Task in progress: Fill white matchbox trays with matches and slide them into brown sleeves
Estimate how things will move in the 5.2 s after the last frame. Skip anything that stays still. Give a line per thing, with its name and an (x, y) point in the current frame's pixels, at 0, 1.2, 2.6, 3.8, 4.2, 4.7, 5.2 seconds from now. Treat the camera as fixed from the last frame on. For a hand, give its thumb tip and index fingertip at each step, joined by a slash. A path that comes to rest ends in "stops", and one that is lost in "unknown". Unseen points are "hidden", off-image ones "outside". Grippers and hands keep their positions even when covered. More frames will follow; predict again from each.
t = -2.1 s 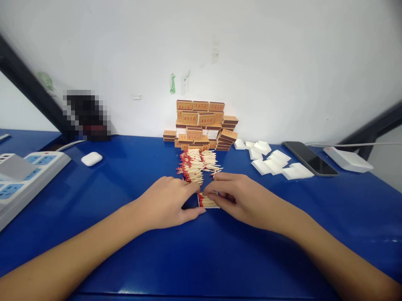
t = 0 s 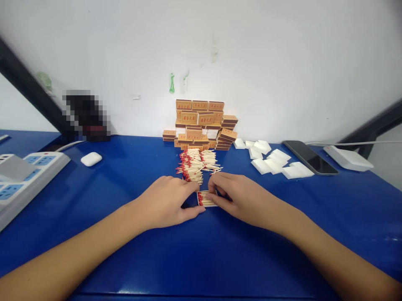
white matchbox tray: (208, 199) (208, 198) (208, 198) (205, 190) (196, 171) (191, 165) (189, 157)
brown matchbox sleeve: (229, 134) (229, 134) (229, 134) (229, 134) (227, 134) (212, 166) (210, 197)
left hand: (202, 207)/(190, 199) (202, 207)/(192, 197) (201, 208)/(191, 198) (199, 199)/(192, 187) (190, 181)/(183, 173) (187, 174)/(185, 165) (185, 166)/(180, 159)
right hand: (211, 195)/(217, 198) (211, 193)/(218, 197) (206, 193)/(213, 194) (237, 148)/(241, 139) (230, 140)/(235, 135) (217, 175)/(215, 162) (221, 206)/(216, 191)

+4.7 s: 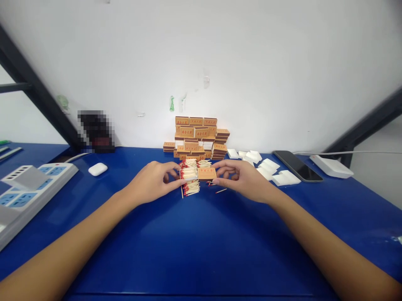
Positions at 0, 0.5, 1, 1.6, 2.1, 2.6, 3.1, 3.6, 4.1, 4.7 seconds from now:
white matchbox tray: (189, 173) (188, 167) (200, 183) (210, 175) (213, 174) (214, 176) (211, 170) (210, 170) (211, 171) (215, 177)
brown matchbox sleeve: (207, 174) (206, 201) (203, 207) (202, 200) (192, 174) (193, 176) (193, 173) (193, 171) (194, 172) (198, 177)
left hand: (185, 181)/(184, 173) (184, 175)/(179, 168) (195, 191)/(193, 183) (197, 209)/(191, 199) (189, 182)/(188, 172) (189, 183)/(191, 171) (189, 182)/(189, 171) (189, 180)/(188, 170) (190, 181)/(188, 169) (193, 185)/(193, 172)
right hand: (211, 182)/(210, 171) (215, 209)/(211, 196) (207, 192)/(203, 179) (216, 183)/(211, 171) (220, 180)/(213, 168) (220, 183)/(214, 170) (216, 175)/(213, 166) (212, 179)/(211, 167) (213, 181)/(212, 167) (209, 174)/(207, 176)

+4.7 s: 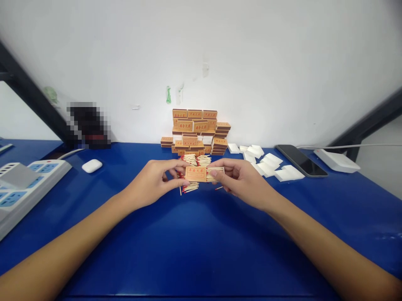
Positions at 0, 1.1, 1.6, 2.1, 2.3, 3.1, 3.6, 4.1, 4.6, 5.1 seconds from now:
brown matchbox sleeve: (196, 174) (205, 178) (201, 172) (187, 161) (159, 148) (165, 147) stops
white matchbox tray: (256, 169) (256, 169) (256, 169) (256, 169) (256, 169) (256, 169) (256, 169) (256, 170) (248, 170) (197, 208)
left hand: (191, 182)/(192, 168) (201, 188)/(201, 169) (197, 182)/(197, 166) (181, 168)/(182, 154) (159, 154)/(159, 146) (164, 151)/(159, 145) (170, 173)/(171, 169) (173, 175)/(176, 173) (175, 177)/(178, 174) (190, 223)/(190, 194)
right hand: (208, 171)/(206, 173) (215, 171)/(210, 153) unknown

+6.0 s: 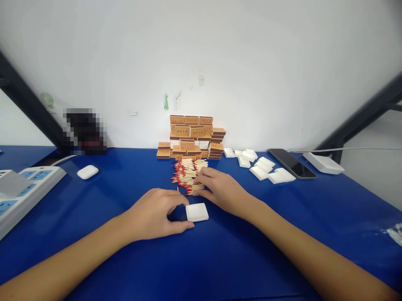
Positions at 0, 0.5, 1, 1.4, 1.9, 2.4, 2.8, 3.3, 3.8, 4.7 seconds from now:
white matchbox tray: (197, 212) (192, 206) (192, 205) (193, 206) (194, 213) (194, 212) (194, 210) stops
small bunch of red-tipped matches: (197, 188) (197, 189) (193, 205) (193, 208) (195, 218) (195, 218) (195, 215) hidden hidden hidden
small bunch of red-tipped matches: hidden hidden hidden hidden (196, 190) (197, 190) (202, 183) (194, 209) stops
left hand: (192, 224)/(188, 210) (188, 217)/(184, 206) (188, 215)/(185, 205) (188, 216)/(186, 204) (188, 223)/(186, 211) (189, 224)/(185, 212) (188, 221)/(184, 211) stops
right hand: (195, 192)/(197, 189) (202, 187)/(204, 190) (197, 203)/(196, 205) (199, 206)/(196, 209) (201, 194)/(201, 193) (200, 192)/(202, 191) (207, 182)/(209, 185) (197, 209)/(200, 212) (199, 207)/(198, 211) (201, 205)/(204, 210)

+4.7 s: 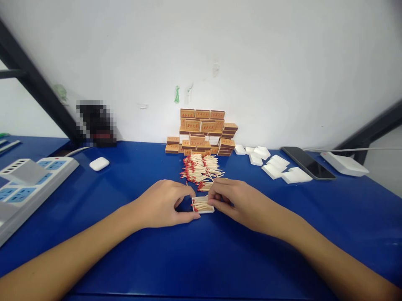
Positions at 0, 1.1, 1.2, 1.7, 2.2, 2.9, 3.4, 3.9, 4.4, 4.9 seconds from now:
white matchbox tray: (203, 205) (203, 205) (203, 205) (206, 204) (205, 202) (205, 203) (205, 203) (204, 204) (202, 221) (201, 219)
left hand: (198, 216)/(193, 205) (198, 215)/(188, 207) (198, 215)/(186, 208) (198, 214)/(196, 203) (199, 211)/(197, 198) (199, 213)/(195, 202) (199, 213)/(196, 201) (199, 214)/(194, 203) (196, 232)/(193, 216) (195, 234)/(193, 216)
right hand: (212, 201)/(215, 206) (207, 203)/(209, 208) (206, 204)/(208, 207) (209, 202)/(212, 205) (211, 202)/(211, 206) (209, 202)/(211, 205) (208, 201)/(211, 204) (207, 201)/(210, 204) (209, 190)/(206, 194) (189, 188)/(191, 191)

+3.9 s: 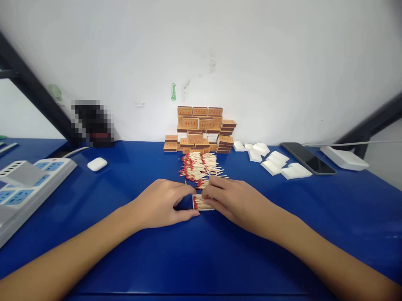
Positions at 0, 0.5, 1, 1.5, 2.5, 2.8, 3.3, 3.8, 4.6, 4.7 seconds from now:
white matchbox tray: (203, 202) (200, 220) (200, 218) (204, 210) (205, 205) (204, 205) (202, 201) (202, 201) (203, 203) (204, 209)
single red-tipped match: (185, 182) (185, 182) (186, 188) (200, 209) hidden hidden hidden hidden hidden hidden
small bunch of red-tipped matches: hidden hidden hidden hidden (205, 182) (206, 183) (206, 189) (202, 199) hidden hidden
left hand: (197, 212)/(193, 201) (194, 230)/(191, 215) (193, 233)/(192, 214) (199, 222)/(196, 207) (197, 217)/(195, 203) (198, 216)/(195, 202) (197, 212)/(194, 199) (197, 212)/(194, 200) (196, 213)/(195, 200) (197, 217)/(196, 205)
right hand: (206, 199)/(209, 202) (207, 188)/(204, 192) (187, 187)/(190, 189) (205, 206)/(211, 210) (212, 182)/(213, 184) (211, 183)/(216, 186) (212, 188)/(215, 192) (207, 197)/(208, 203) (216, 188)/(217, 189) (215, 190)/(213, 191)

